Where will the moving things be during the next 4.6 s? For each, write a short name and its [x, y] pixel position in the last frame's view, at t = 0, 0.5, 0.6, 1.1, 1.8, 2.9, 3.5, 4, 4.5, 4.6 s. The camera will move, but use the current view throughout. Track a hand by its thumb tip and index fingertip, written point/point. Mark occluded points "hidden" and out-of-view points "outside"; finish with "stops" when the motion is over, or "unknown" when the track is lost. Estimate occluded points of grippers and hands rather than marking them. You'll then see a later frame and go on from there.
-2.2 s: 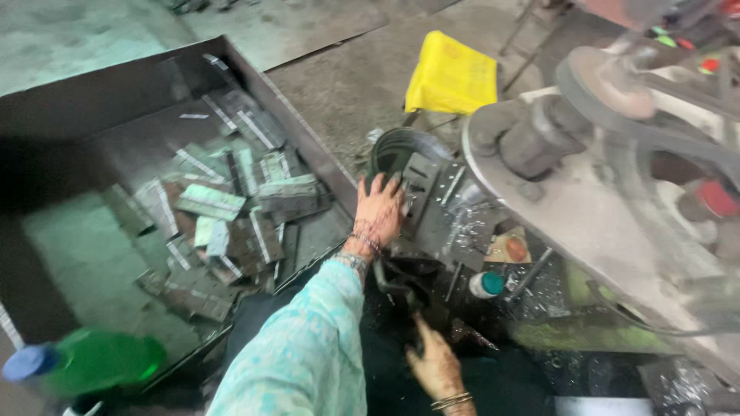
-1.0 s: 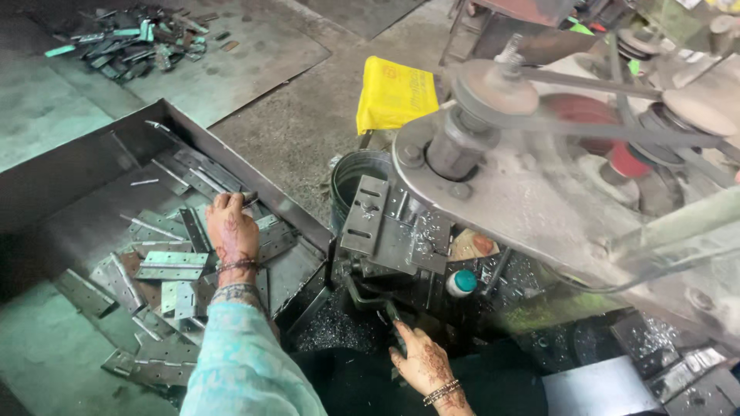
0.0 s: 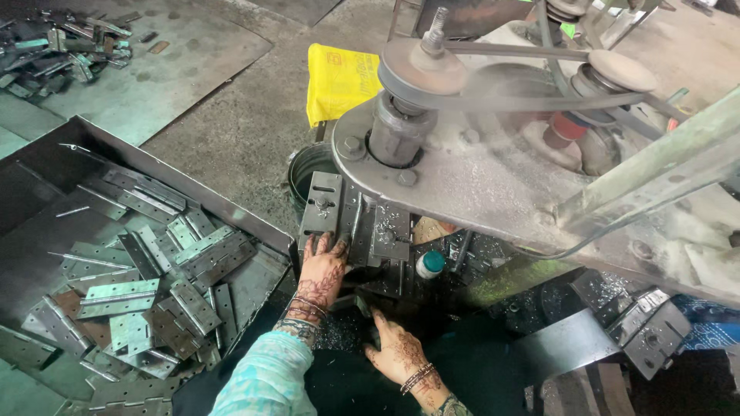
dark bent metal lever handle: [365, 307] [365, 311] [364, 305] [366, 316] [365, 312] [370, 326] [366, 309] stops
steel hinge with holes: [356, 222] [359, 219] [356, 216] [360, 212] [363, 208] [366, 201] [361, 210] [358, 237] [379, 253] [393, 253]
left hand: [345, 264]/[347, 247] [352, 256]/[347, 240] [351, 252]/[347, 240] [348, 251]/[350, 240] [356, 238]/[355, 224] [359, 228]/[360, 208] [354, 255]/[352, 238] [346, 275]/[349, 260] [342, 248]/[345, 234] [349, 244]/[351, 226]
right hand: [367, 350]/[377, 307] [371, 350]/[379, 313] [370, 345]/[378, 311] [370, 361]/[378, 317] [373, 354]/[379, 315] [375, 374]/[377, 331] [376, 350]/[374, 315] [371, 350]/[373, 314] [394, 281]/[403, 257] [403, 273]/[411, 255]

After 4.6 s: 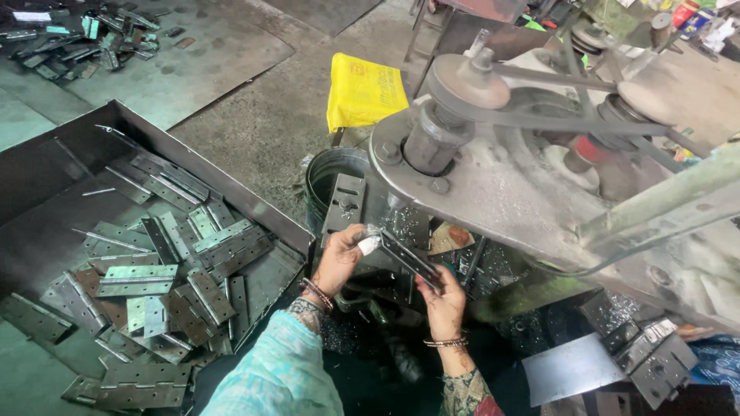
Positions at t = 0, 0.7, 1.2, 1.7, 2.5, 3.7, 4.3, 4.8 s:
steel hinge with holes: [408, 258] [377, 231] [379, 225] [378, 217] [380, 217] [383, 201] hidden hidden
left hand: [368, 245]/[371, 227] [370, 268]/[372, 243] [369, 267]/[369, 253] [371, 249]/[371, 234] [368, 246]/[372, 235] [376, 236]/[373, 217] [237, 241]/[218, 228] [245, 240]/[243, 232]
right hand: [415, 278]/[424, 262] [385, 329]/[396, 296] [376, 376]/[390, 330] [381, 367]/[391, 326] [379, 368]/[390, 323] [378, 378]/[388, 329] [387, 335]/[389, 303] [385, 340]/[389, 307]

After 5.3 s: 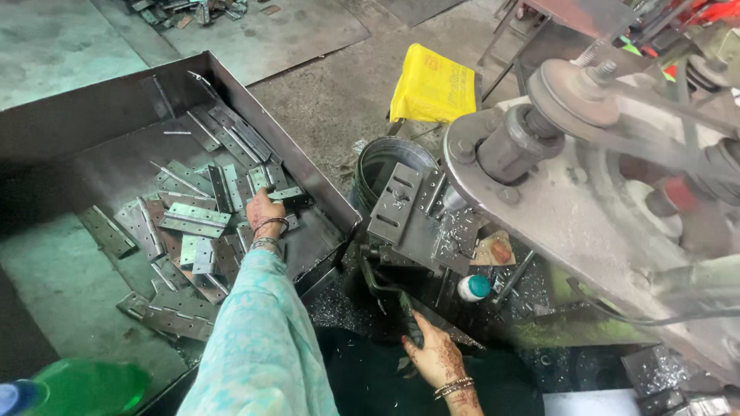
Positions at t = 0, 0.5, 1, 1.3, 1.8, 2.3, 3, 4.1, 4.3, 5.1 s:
dark bent metal lever handle: [407, 306] [406, 309] [409, 314] [404, 305] [396, 321] [393, 321] [401, 317] [400, 314] [396, 324] [392, 318]
steel hinge with holes: [286, 195] [420, 235] [428, 235] [429, 227] [434, 227] [430, 217] [439, 206] [434, 212] [439, 206] [417, 242]
left hand: [275, 202]/[269, 189] [378, 240]/[393, 222] [400, 288]/[418, 273] [398, 271]/[403, 248] [407, 260]/[410, 238] [406, 246]/[406, 238] [418, 231]/[418, 220] [412, 236]/[419, 216] [415, 230]/[422, 210] [377, 271]/[380, 254]
right hand: [403, 339]/[414, 310] [400, 340]/[411, 312] [399, 341]/[410, 312] [397, 340]/[409, 312] [385, 365]/[407, 325] [384, 365]/[404, 326] [394, 361]/[409, 320] [397, 356]/[406, 324] [384, 376]/[392, 336] [382, 338]/[388, 305]

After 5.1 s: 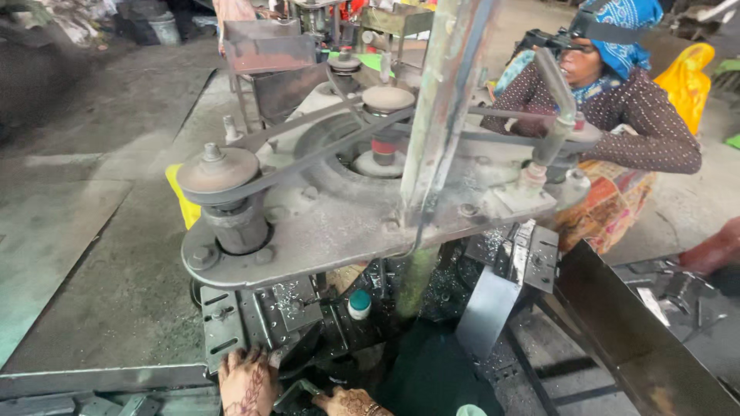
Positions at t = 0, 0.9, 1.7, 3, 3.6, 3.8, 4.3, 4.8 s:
dark bent metal lever handle: [312, 389] [308, 387] [318, 376] [320, 393] [319, 383] [324, 397] [314, 376] [328, 393]
steel hinge with holes: [261, 322] [261, 323] [292, 323] [270, 311] [267, 296] [269, 301] [265, 290] [262, 282]
left hand: [271, 365]/[263, 349] [263, 361]/[255, 336] [261, 352]/[256, 334] [269, 348]/[268, 322] [265, 329]/[264, 308] [268, 321]/[266, 304] [277, 324]/[265, 306] [271, 319]/[254, 299]
right hand: [319, 414]/[303, 381] outside/[315, 399] [327, 355]/[327, 320] outside/[333, 386] outside/[329, 378] outside/[335, 392] outside/[327, 378] outside/[334, 396]

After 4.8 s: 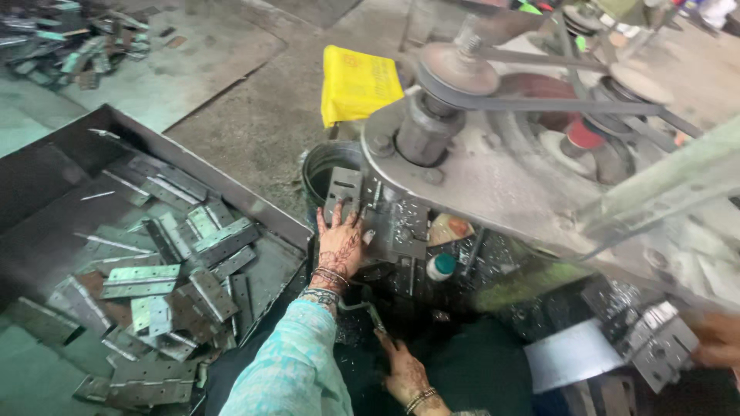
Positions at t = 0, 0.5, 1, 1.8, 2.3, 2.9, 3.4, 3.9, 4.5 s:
dark bent metal lever handle: [377, 320] [381, 305] [380, 302] [374, 300] [377, 305] [380, 302] [379, 304] [375, 317] [375, 307]
steel hinge with holes: hidden hidden hidden [176, 334] [173, 328] [372, 229] [375, 224] [371, 227] [372, 214]
left hand: [368, 233]/[362, 208] [219, 247]/[196, 238] [199, 272]/[172, 273] [202, 285]/[156, 323] [186, 295]/[151, 311] [365, 265]/[362, 231] [362, 267]/[381, 250] [364, 259]/[367, 237] [363, 236]/[365, 222]
right hand: [381, 371]/[380, 326] [385, 339]/[385, 306] [383, 337]/[386, 305] [380, 336]/[382, 305] [378, 341]/[380, 312] [383, 343]/[385, 308] [381, 347]/[391, 304] [380, 358]/[390, 317] [380, 349]/[389, 308]

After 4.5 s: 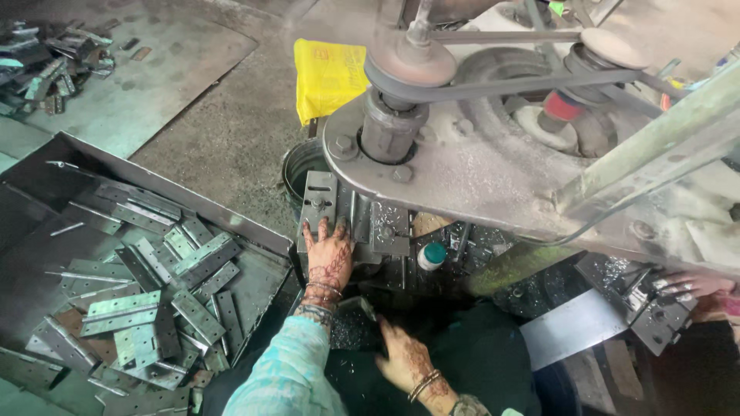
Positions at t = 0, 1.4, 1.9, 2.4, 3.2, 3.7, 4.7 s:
steel hinge with holes: [353, 217] [350, 220] [351, 238] [365, 264] [359, 232] [361, 223] [357, 213]
left hand: [348, 241]/[348, 226] [350, 237]/[346, 217] [343, 280]/[342, 255] [331, 274]/[334, 253] [355, 274]/[353, 245] [354, 262]/[354, 237] [352, 244]/[352, 230]
right hand: [377, 354]/[383, 311] [578, 304]/[552, 288] [405, 324]/[397, 294] [386, 306]/[399, 271] [372, 292]/[371, 267] [384, 361]/[389, 316] [379, 352]/[384, 312]

